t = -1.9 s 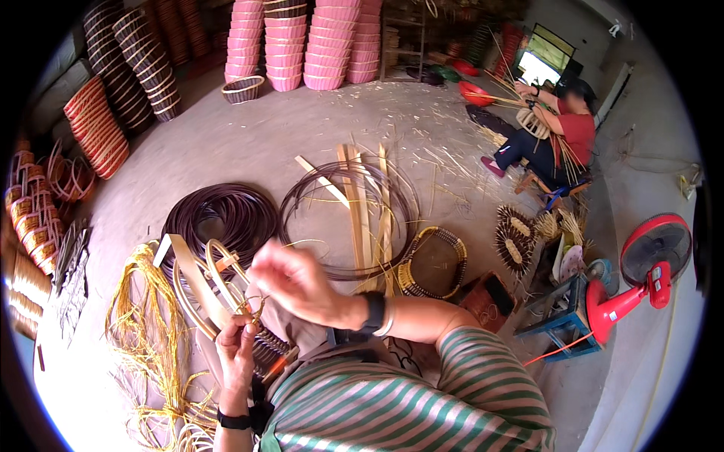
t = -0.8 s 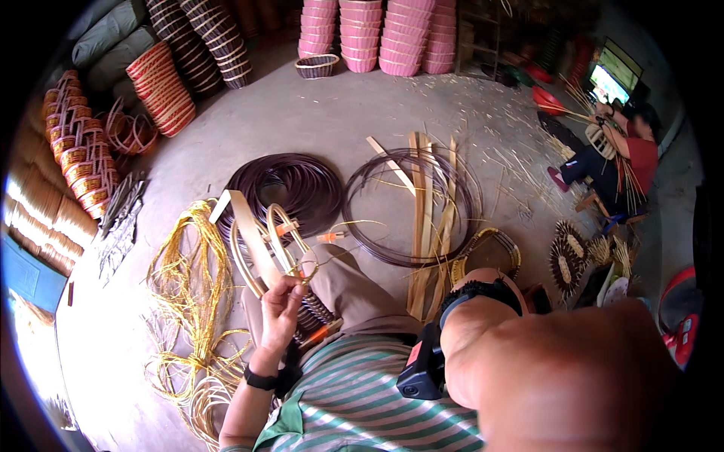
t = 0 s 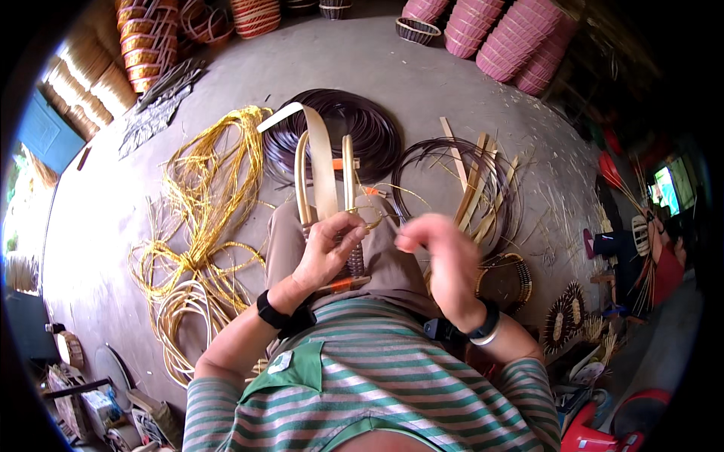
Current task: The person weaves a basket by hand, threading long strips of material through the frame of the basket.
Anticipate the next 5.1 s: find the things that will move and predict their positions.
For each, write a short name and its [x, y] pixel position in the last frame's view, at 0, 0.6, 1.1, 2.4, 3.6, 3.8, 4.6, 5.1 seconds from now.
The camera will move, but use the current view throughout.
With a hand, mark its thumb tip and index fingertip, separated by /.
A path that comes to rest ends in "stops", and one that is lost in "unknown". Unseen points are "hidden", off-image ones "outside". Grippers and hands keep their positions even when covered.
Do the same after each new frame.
partly woven basket frame: [335, 215] [317, 215] [325, 216] [321, 214] [341, 216] [334, 195] [342, 197] [343, 201]
twisted gold weaving strand: [373, 215] [458, 208] [398, 221] [395, 220] [407, 193] [382, 178] [427, 156] [368, 194]
left hand: [365, 233]/[362, 232] [357, 238]/[357, 236] [376, 239]/[382, 234] [368, 223]/[367, 221] [343, 210]/[352, 205] [334, 181]/[347, 180] [344, 184]/[355, 181] [341, 193]/[350, 192]
right hand: [435, 253]/[414, 252] [591, 150]/[587, 176] [604, 221]/[607, 214] [564, 168]/[570, 164] [412, 194]/[393, 202] [420, 164]/[403, 174] [419, 160]/[408, 176] [353, 166]/[352, 167]

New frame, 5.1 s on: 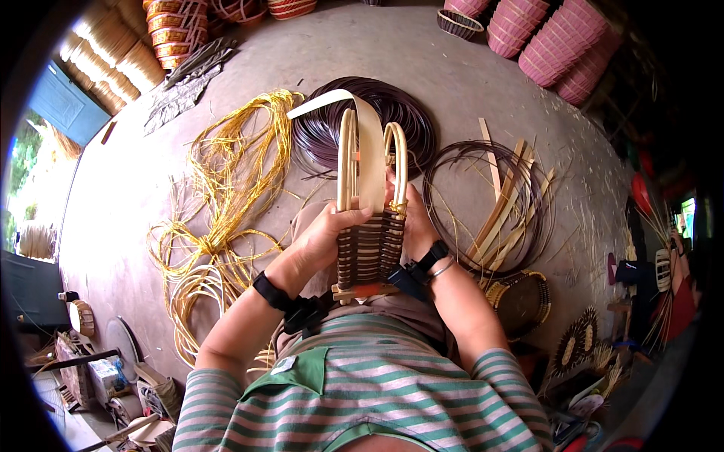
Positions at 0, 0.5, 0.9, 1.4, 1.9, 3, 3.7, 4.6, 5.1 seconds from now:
twisted gold weaving strand: [399, 208] [396, 212] [441, 164] [439, 171] [440, 175] [426, 163] [385, 218] [383, 214] [387, 212]
left hand: [370, 209]/[380, 206] [367, 216]/[380, 208] [358, 212]/[376, 202] [360, 213]/[377, 202] [359, 212]/[375, 201] [360, 220]/[374, 211] [358, 217]/[368, 210] stops
right hand: [386, 176]/[384, 176] [382, 163]/[376, 169] [429, 172]/[415, 185] [422, 192]/[404, 202] [418, 198]/[404, 210] [412, 189]/[398, 203] [364, 168]/[366, 183] [349, 162]/[329, 173] [374, 149]/[364, 161]

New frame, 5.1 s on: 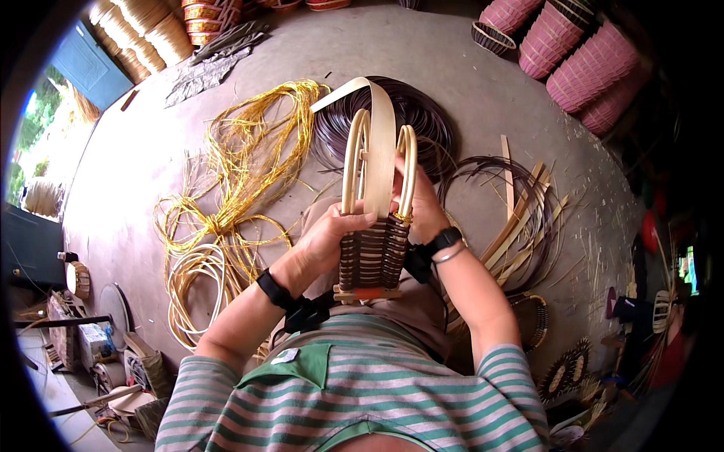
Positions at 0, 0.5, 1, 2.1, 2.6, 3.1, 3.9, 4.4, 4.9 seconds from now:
twisted gold weaving strand: [402, 218] [405, 178] [415, 160] [336, 182] [278, 213] [319, 209] [312, 203] [303, 197] [301, 201]
left hand: [373, 216]/[385, 208] [375, 216]/[388, 209] [387, 205]/[396, 202] [263, 142]/[262, 149] [66, 285]/[71, 283] [351, 158]/[342, 105] [321, 211]/[339, 225] [341, 194]/[356, 195] [343, 201]/[359, 197]
right hand: [397, 153]/[385, 164] [430, 144]/[411, 154] [406, 188]/[414, 203] [394, 204]/[395, 202] [383, 205]/[382, 204] [373, 212]/[369, 209] [381, 196]/[381, 197] [434, 183]/[416, 195] [414, 204]/[396, 213]

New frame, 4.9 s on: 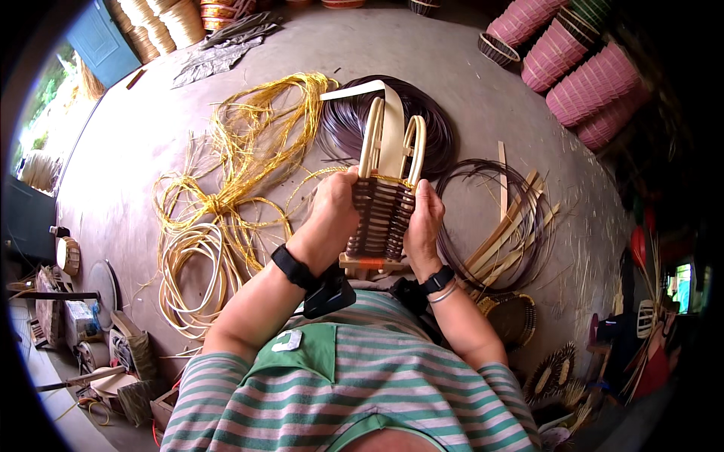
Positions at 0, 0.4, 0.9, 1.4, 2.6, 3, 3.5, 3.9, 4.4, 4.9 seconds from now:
partly woven basket frame: [386, 188] [385, 189] [389, 184] [400, 166] [401, 187] [403, 192] [401, 189] [396, 189] [392, 184] [386, 186]
twisted gold weaving strand: [317, 173] [319, 172] [318, 170] [312, 202] [445, 181] [422, 166] [393, 128] [375, 92] [365, 83] [466, 177]
left hand: [356, 175]/[371, 174] [360, 175]/[374, 173] [366, 171]/[375, 171] [385, 188]/[376, 175] [387, 181]/[383, 153] [395, 174]/[389, 170] [384, 170]/[376, 169] [381, 171]/[373, 165] [389, 170]/[396, 158] [381, 170]/[388, 173]
right hand: [423, 182]/[405, 190] [407, 175]/[405, 179] [405, 157]/[404, 160] [356, 183]/[350, 172] [466, 170]/[454, 172] [459, 130]/[447, 136] [410, 119]/[422, 121] [425, 108]/[417, 112] [424, 100]/[410, 107] [619, 226]/[620, 233]

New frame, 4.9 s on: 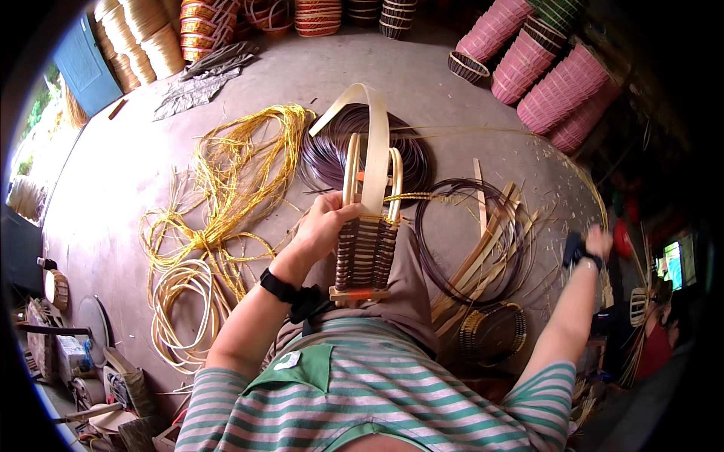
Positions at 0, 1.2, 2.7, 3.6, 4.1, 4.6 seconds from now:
twisted gold weaving strand: [441, 198] [425, 224] [396, 167] [301, 191] [270, 215] [302, 203]
left hand: [363, 204]/[370, 206] [359, 199]/[368, 205] [366, 210]/[373, 209] [236, 160]/[234, 171] [130, 191]/[128, 196] [152, 216]/[138, 201]
right hand: [594, 222]/[596, 229] [420, 218]/[412, 218] [390, 201]/[397, 202] [361, 205]/[364, 207] [373, 222]/[370, 218] [372, 219]/[367, 214]

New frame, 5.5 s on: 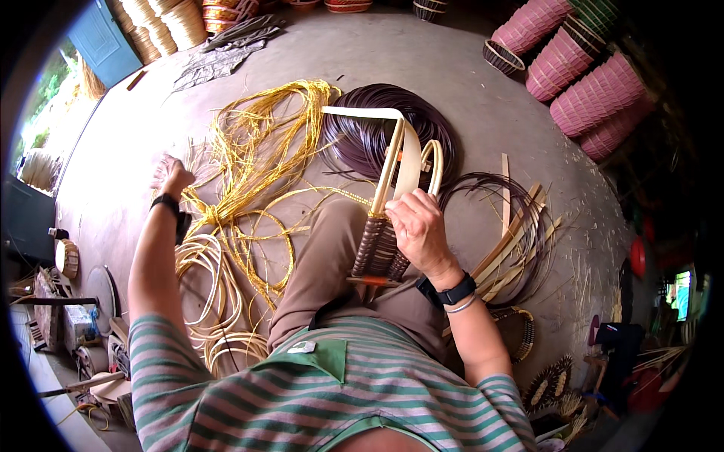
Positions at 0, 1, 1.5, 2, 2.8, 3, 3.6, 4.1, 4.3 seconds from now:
partly woven basket frame: [394, 210] [389, 206] [386, 206] [401, 190] [401, 208] [397, 207] [396, 208] [379, 209] [393, 207]
twisted gold weaving strand: [317, 189] [320, 183] [319, 182] [318, 217] [389, 201] [365, 96] [364, 146] [398, 209] [402, 210]
left hand: [193, 166]/[177, 155] [365, 196]/[380, 193] [368, 197]/[377, 192] [382, 203]/[377, 198] [391, 190]/[385, 189] [385, 185]/[376, 187] [393, 193]/[398, 178] [371, 191]/[377, 178] [380, 190]/[385, 178]
right hand: [395, 213]/[391, 210] [410, 179]/[399, 184] [417, 200]/[404, 202] [356, 199]/[351, 186] [430, 135]/[425, 131] [408, 123]/[420, 104] [434, 114]/[429, 130] [403, 167]/[411, 181] [429, 144]/[425, 153]

